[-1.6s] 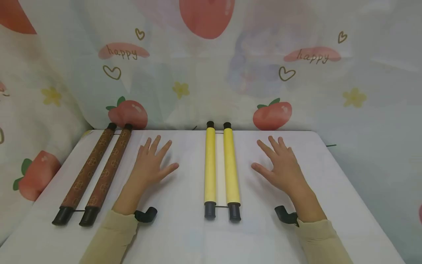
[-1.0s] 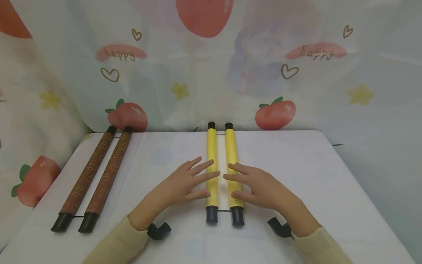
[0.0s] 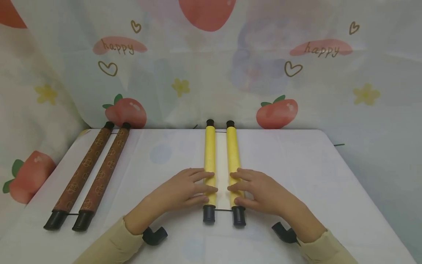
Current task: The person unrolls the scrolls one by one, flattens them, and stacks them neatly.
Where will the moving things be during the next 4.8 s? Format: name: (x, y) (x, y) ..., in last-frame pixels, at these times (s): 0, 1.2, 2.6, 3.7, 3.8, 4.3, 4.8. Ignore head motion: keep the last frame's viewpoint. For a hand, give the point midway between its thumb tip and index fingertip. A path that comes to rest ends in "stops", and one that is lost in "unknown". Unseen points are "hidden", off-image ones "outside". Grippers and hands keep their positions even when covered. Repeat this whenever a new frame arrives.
left hand: (220, 195) (218, 196) (211, 198) (209, 198) (209, 199) (205, 198) (203, 196)
right hand: (240, 196) (244, 196) (247, 202) (252, 202) (253, 202) (254, 200) (257, 200)

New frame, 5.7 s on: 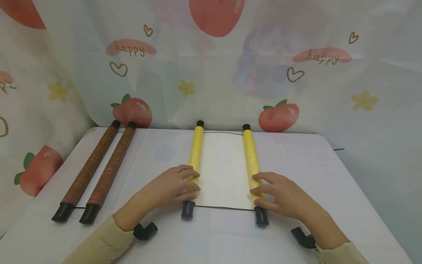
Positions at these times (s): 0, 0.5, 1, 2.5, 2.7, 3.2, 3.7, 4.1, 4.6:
left hand: (205, 193) (204, 192) (203, 192) (200, 190) (199, 189) (196, 187) (195, 187) stops
right hand: (261, 198) (263, 198) (263, 198) (268, 197) (268, 197) (269, 196) (272, 198) (272, 196) (274, 195)

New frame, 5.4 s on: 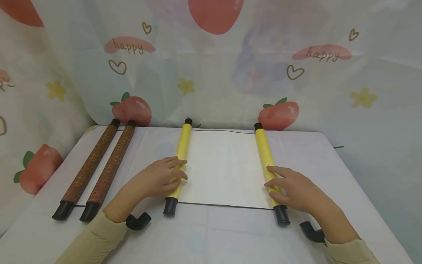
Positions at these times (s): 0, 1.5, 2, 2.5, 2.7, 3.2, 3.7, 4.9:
right hand: (276, 191) (279, 191) (281, 190) (282, 190) (281, 191) (282, 192) stops

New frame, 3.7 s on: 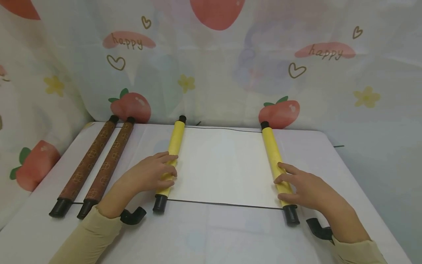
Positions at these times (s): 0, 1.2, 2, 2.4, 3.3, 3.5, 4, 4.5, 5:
left hand: (182, 180) (181, 182) (179, 183) (179, 182) (177, 182) (177, 180) (174, 181) (173, 180) (170, 177)
right hand: (283, 192) (285, 193) (287, 193) (284, 193) (290, 194) (291, 193) (292, 193) (295, 194) (297, 194)

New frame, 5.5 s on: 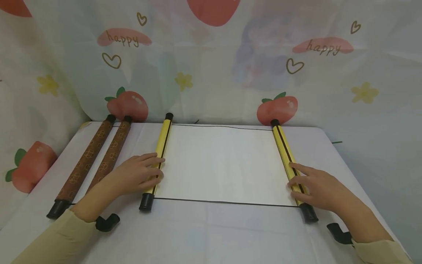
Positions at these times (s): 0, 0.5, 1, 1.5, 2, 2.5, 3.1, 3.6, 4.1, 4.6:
left hand: (167, 177) (165, 178) (164, 177) (163, 177) (162, 178) (159, 178) stops
right hand: (297, 192) (301, 191) (304, 193) (304, 194) (303, 194) (305, 194) (306, 193) (306, 193) (305, 194) (292, 186)

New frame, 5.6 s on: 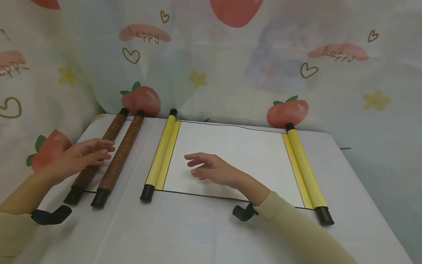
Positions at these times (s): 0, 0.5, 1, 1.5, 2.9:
brown patterned scroll with black end caps: (110, 154) (110, 154) (110, 154) (114, 153) (142, 139)
left hand: (119, 150) (100, 144) (103, 149) (112, 154) (141, 141)
right hand: (196, 164) (160, 151) (147, 147) (136, 152) (155, 144)

